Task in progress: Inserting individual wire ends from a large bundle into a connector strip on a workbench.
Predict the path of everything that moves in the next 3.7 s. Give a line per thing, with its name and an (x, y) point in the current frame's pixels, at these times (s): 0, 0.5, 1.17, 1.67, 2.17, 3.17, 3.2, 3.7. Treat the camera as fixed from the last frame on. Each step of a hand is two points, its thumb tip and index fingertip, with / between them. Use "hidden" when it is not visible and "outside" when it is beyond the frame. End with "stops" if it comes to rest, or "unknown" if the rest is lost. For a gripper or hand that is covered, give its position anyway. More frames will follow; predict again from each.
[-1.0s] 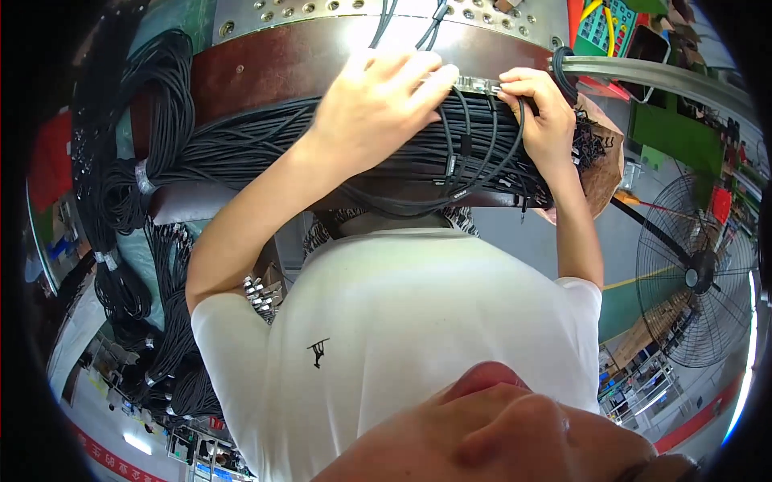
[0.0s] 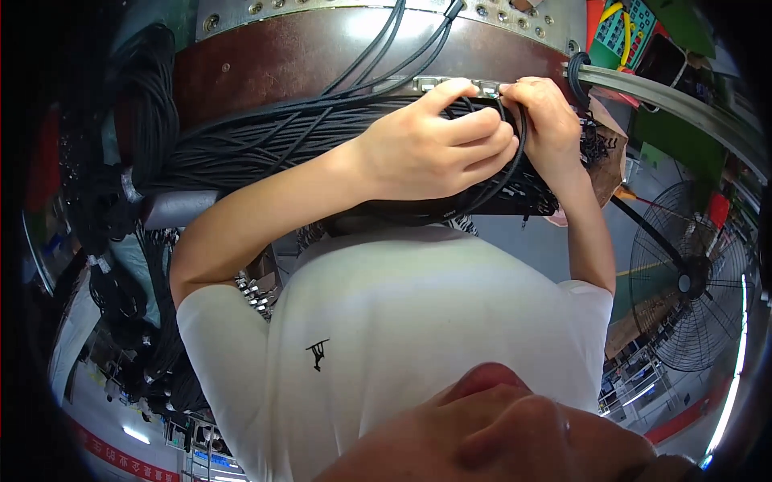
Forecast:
short metal connector strip: (464, 87) (463, 81) (458, 86) (458, 86) (438, 81) hidden hidden hidden
bunch of black cables with metal plugs: (507, 163) (487, 154) (487, 161) (487, 161) (465, 172) (415, 5) (418, 2) (438, 13)
small bunch of black cables: (413, 36) (413, 36) (439, 3) (348, 27) hidden hidden hidden hidden
long metal bar: hidden hidden hidden outside (401, 23) stops
left hand: (480, 151)/(506, 146) (420, 89)/(430, 76) outside (320, 45)/(312, 89) (317, 82)/(343, 115) outside outside outside
right hand: (509, 103)/(510, 92) (491, 95)/(497, 84) outside outside (467, 87)/(462, 68) outside outside outside

